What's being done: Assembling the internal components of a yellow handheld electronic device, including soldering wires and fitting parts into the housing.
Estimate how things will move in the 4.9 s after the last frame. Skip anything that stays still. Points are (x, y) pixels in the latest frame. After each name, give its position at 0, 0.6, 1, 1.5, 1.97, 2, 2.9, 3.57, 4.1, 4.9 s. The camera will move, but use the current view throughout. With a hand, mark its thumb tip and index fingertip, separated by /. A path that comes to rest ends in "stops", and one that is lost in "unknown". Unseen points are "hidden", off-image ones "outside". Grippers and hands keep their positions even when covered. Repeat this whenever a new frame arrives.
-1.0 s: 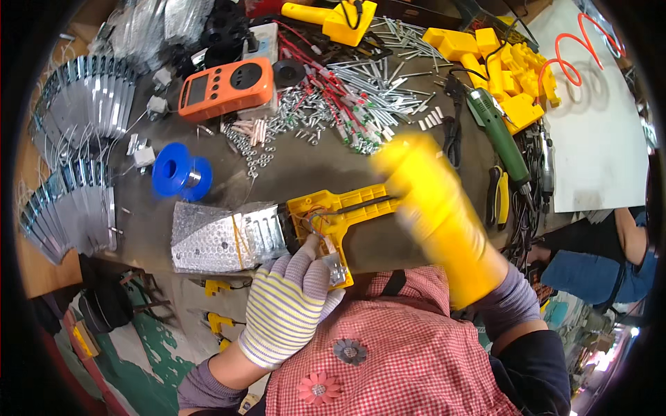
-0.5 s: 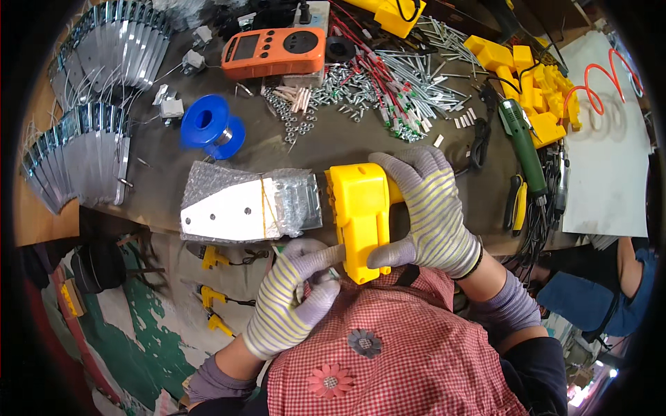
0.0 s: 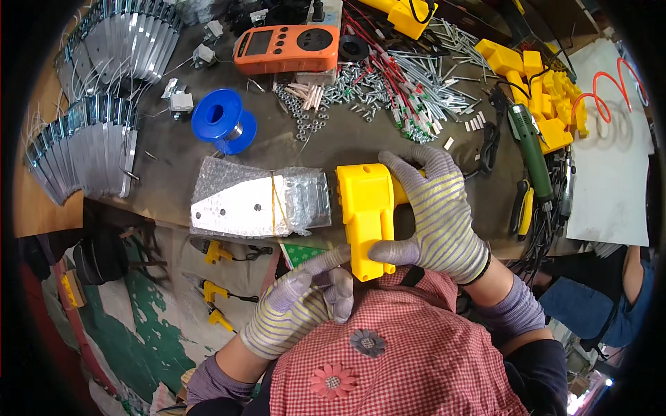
yellow plastic housing cover: (367, 213) (375, 210) (374, 213) (363, 204) (418, 199) (418, 199) (393, 211) (404, 203) (404, 203) (377, 215)
yellow housing base with bubble-wrapped blade: (300, 201) (287, 199) (291, 199) (254, 198) (359, 211) (359, 211) (267, 200) (303, 224) stops
small silver screw: hidden hidden hidden hidden hidden hidden hidden hidden (396, 166) (394, 184)
left hand: (299, 273)/(348, 252) (333, 273)/(332, 238) (332, 283)/(329, 235) (353, 267)/(366, 164) (434, 231)/(416, 125) (429, 232)/(403, 117) (375, 295)/(387, 182) (386, 211)/(389, 153) (400, 184)/(400, 168) (381, 158)/(390, 148)
right hand: (368, 252)/(391, 157) (376, 255)/(396, 161) (371, 249)/(393, 161) (384, 158)/(394, 148) (379, 156)/(391, 151) (379, 158)/(391, 151) (483, 96)/(485, 91) (454, 60)/(451, 46) (441, 200)/(445, 178) (416, 238)/(414, 226)

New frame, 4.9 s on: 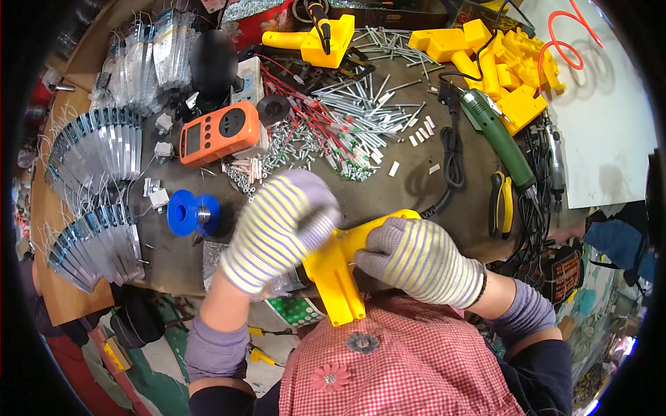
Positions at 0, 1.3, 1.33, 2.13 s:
small silver screw: hidden (322, 234) (323, 234) (355, 278)
left hand: (322, 211)/(328, 200) (312, 242)/(316, 228) (312, 242)/(316, 229) (361, 303)/(350, 292)
right hand: (374, 274)/(370, 264) (405, 214)/(398, 203) (408, 215)/(401, 204) (357, 290)/(348, 280)

